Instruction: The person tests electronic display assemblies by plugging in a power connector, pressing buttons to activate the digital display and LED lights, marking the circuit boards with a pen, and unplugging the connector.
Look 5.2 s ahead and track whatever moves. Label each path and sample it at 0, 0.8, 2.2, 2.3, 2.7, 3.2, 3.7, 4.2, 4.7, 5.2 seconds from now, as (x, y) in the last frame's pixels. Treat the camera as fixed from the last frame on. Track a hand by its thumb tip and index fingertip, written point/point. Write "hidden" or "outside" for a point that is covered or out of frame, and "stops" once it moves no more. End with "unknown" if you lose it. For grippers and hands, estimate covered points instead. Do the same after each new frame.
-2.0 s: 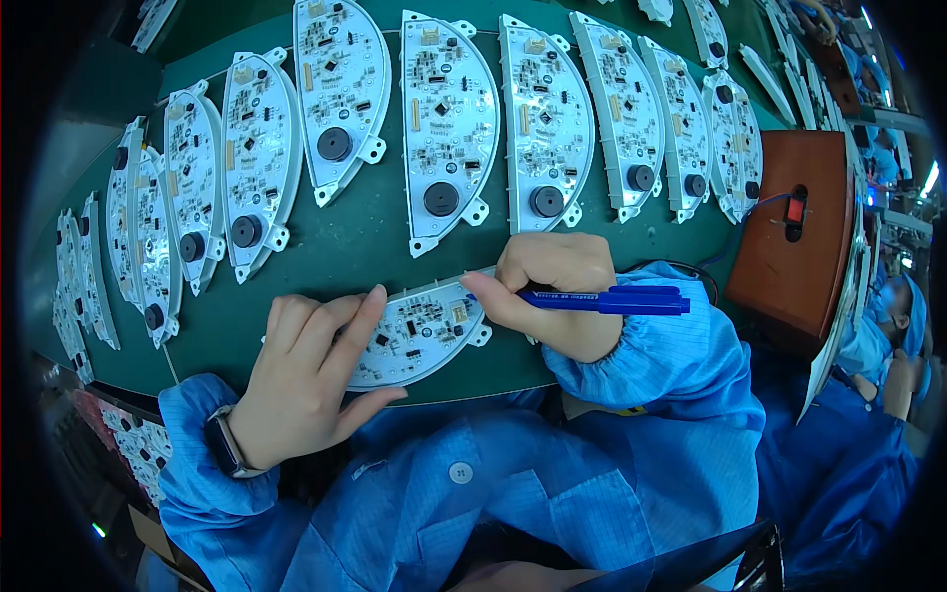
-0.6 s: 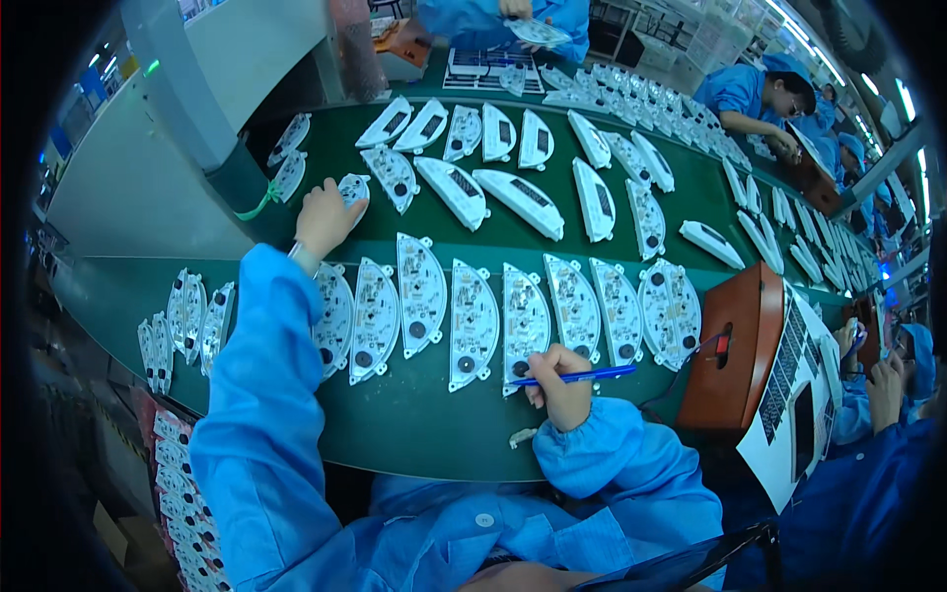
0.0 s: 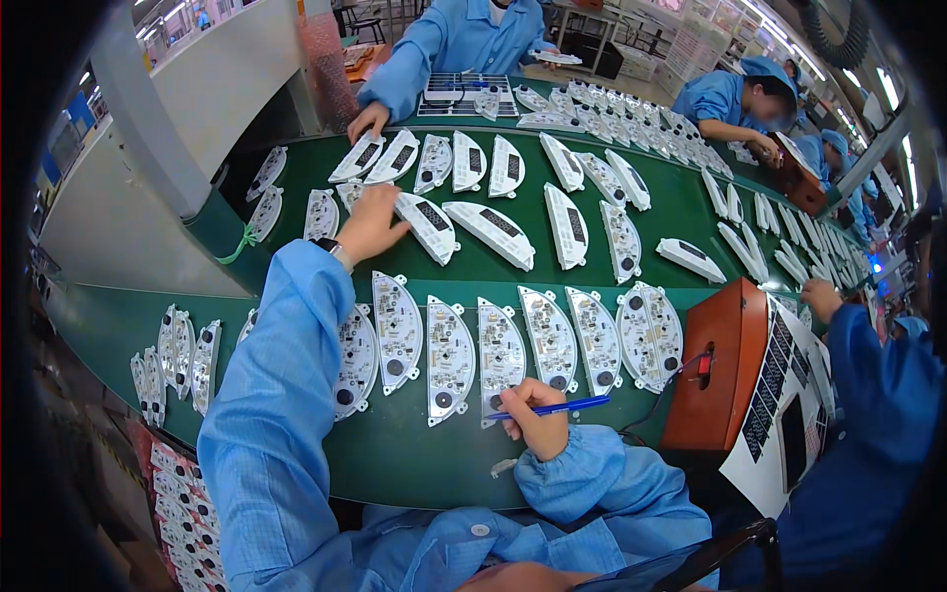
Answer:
blue marker pen: (550, 408) (543, 423) (493, 466) (496, 464) (488, 462) (501, 460) (500, 463) (498, 464) stops
white semicircular display assembly: (425, 226) (419, 241) (423, 470) (425, 471) (425, 472) (420, 451) (422, 459) stops
white power connector with cable: (503, 468) (503, 468) (466, 460) (468, 460) (467, 458) (466, 429) hidden hidden hidden hidden
left hand: (399, 221)/(392, 190) (413, 222)/(427, 207) (409, 504)/(412, 447) (409, 502)/(410, 447) (407, 506)/(413, 447) (378, 440)/(394, 437) (370, 434)/(392, 439) stops
right hand: (500, 393)/(510, 410) (488, 409)/(484, 407) (474, 468)/(470, 457) (476, 466)/(472, 454) (473, 463)/(476, 456) (472, 480)/(464, 423) (475, 471)/(461, 431) stops

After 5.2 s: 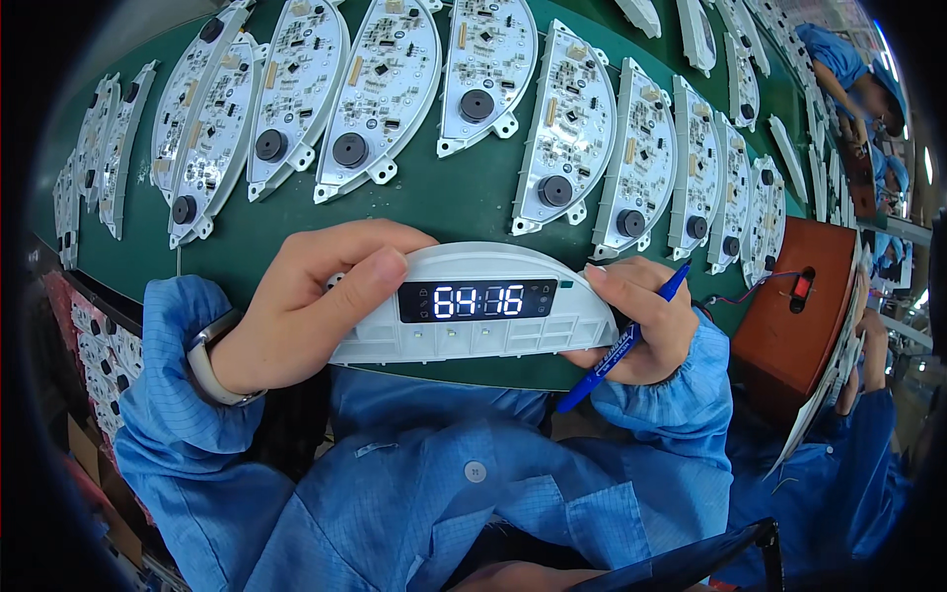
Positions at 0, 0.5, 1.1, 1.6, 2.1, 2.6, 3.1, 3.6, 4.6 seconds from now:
blue marker pen: (624, 339) hidden hidden hidden (625, 340) (623, 340) (622, 336) (613, 327) (609, 322)
white semicircular display assembly: (473, 305) (473, 305) (471, 306) (472, 306) (471, 304) (470, 304) (468, 300) (464, 287) (464, 276)
left hand: (393, 259)/(431, 262) (400, 263)/(439, 261) (399, 259)/(440, 259) (395, 259)/(448, 255) unknown

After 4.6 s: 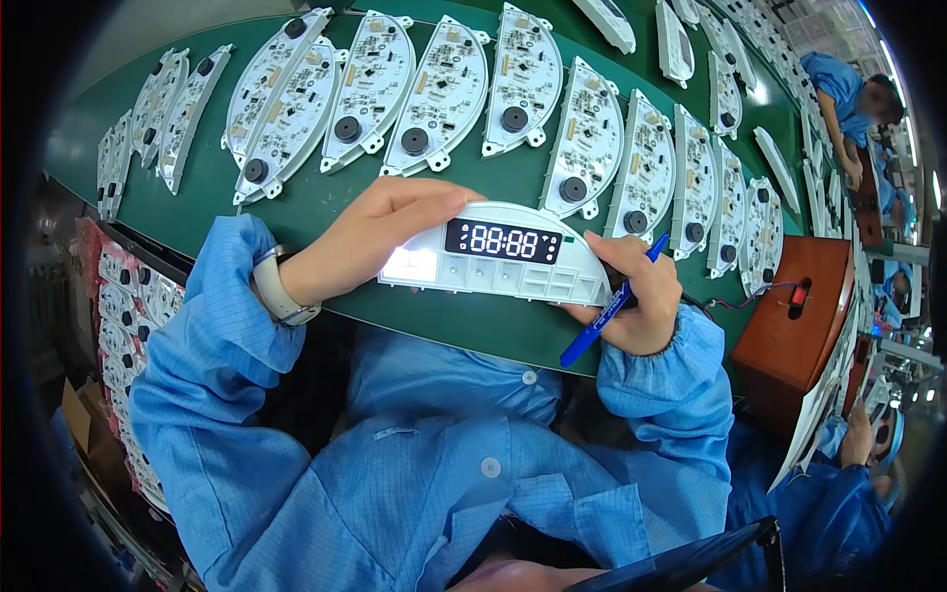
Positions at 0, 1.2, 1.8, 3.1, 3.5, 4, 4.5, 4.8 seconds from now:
blue marker pen: (616, 300) (613, 303) (621, 308) (614, 300) (678, 305) (672, 291) (642, 310) (642, 308)
white semicircular display assembly: (496, 253) (491, 260) (496, 275) (486, 279) (487, 279) (486, 279) (479, 285) (479, 283)
white power connector with cable: hidden hidden hidden (556, 280) (610, 275) (566, 326) stops
left hand: (455, 201)/(483, 215) (440, 201)/(467, 214) (445, 221)/(473, 236) (435, 319)/(501, 251) (448, 323)/(500, 237) (452, 321)/(499, 235) (448, 327)/(493, 240) unknown
right hand: (561, 294)/(591, 233) (561, 303)/(584, 239) (565, 313)/(590, 245) (562, 307)/(578, 269) (615, 292)/(647, 294) (665, 267)/(596, 256) (562, 273)/(581, 284) (562, 272)/(581, 282)

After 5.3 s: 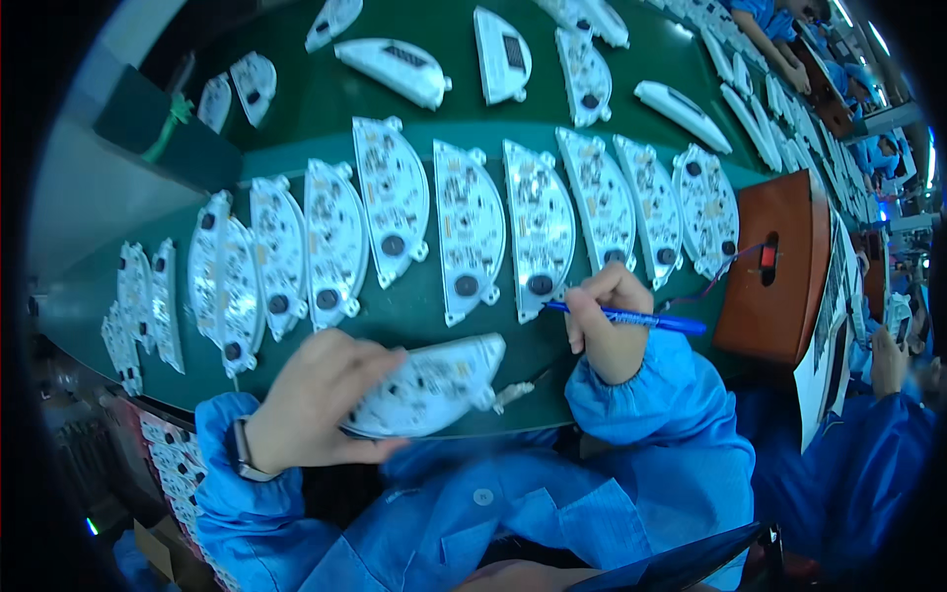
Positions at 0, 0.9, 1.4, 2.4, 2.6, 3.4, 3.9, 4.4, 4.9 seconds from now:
blue marker pen: (624, 317) (558, 350) (551, 387) (523, 360) (525, 360) (538, 373) stops
white semicircular display assembly: (414, 389) (317, 171) (297, 100) (297, 100) (297, 100) hidden hidden hidden hidden
white semicircular display assembly: (394, 71) (393, 44) (399, 362) (432, 389) (437, 388) (434, 373) (436, 377) stops
white power connector with cable: (512, 394) (512, 394) (520, 412) (496, 366) (495, 367) hidden hidden hidden hidden
left hand: (396, 439)/(400, 359) (354, 51)/(365, 37) (354, 342)/(369, 325) (426, 432)/(425, 359) (421, 433)/(424, 356) (364, 350)/(396, 345) (363, 355)/(397, 352) stops
right hand: (558, 295)/(574, 305) (510, 357)/(494, 334) (531, 428)/(530, 404) (513, 360)/(511, 354) (514, 362)/(513, 356) (495, 402)/(486, 328) stops

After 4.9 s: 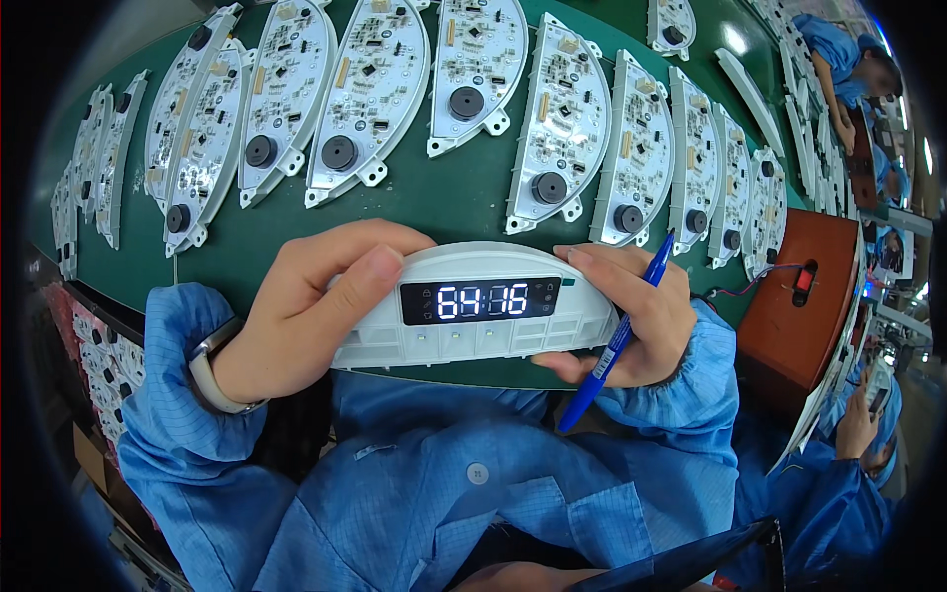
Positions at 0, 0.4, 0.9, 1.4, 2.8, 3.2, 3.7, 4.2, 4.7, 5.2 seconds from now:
blue marker pen: (618, 332) (618, 335) (624, 340) (625, 342) (638, 341) (636, 343) (634, 344) (634, 345) (643, 342) (635, 339)
left hand: (386, 254)/(427, 262) (425, 318)/(434, 271) (423, 335)/(434, 266) (424, 341)/(435, 268) (262, 571)/(242, 535) (255, 572)/(234, 548) (246, 568)/(224, 554) (239, 580)/(218, 580) (213, 571)/(191, 582) (401, 331)/(420, 229)
right hand: (543, 353)/(580, 249) (540, 361)/(577, 257) (543, 365)/(583, 262) (546, 368)/(582, 265) (542, 370)/(596, 265) (541, 370)/(594, 266) (544, 368)/(597, 264) (542, 377)/(588, 262) (546, 363)/(600, 260) (548, 355)/(593, 260)

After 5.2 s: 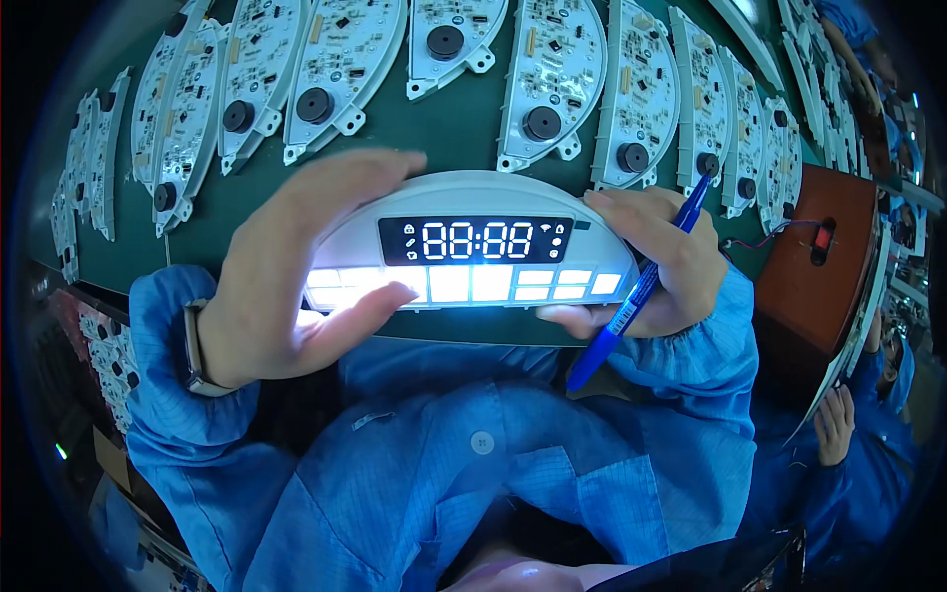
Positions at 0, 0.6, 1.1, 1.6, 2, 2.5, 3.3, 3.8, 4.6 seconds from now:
blue marker pen: (644, 286) (641, 289) (629, 288) (608, 287) (588, 274) (586, 249) (595, 250) (618, 235) (854, 206)
white semicircular display assembly: (471, 244) (469, 252) (461, 237) (453, 223) (455, 219) (465, 204) (457, 199) (469, 219) (470, 226)
white power connector with cable: hidden hidden hidden hidden hidden hidden hidden (562, 191) (582, 244)
left hand: (385, 284)/(394, 169) (396, 291)/(398, 184) (369, 241)/(361, 198) (376, 205)/(361, 186) (379, 201)/(357, 190) (394, 237)/(384, 223) (400, 204)/(374, 205) (382, 222)/(347, 235) (407, 224)/(370, 227)
right hand: (550, 306)/(591, 194) (547, 312)/(590, 201) (542, 292)/(575, 206) (532, 268)/(570, 211) (531, 261)/(559, 207) (525, 253)/(558, 183) (523, 255)/(561, 182) (560, 255)/(602, 168) (839, 208)/(853, 204)

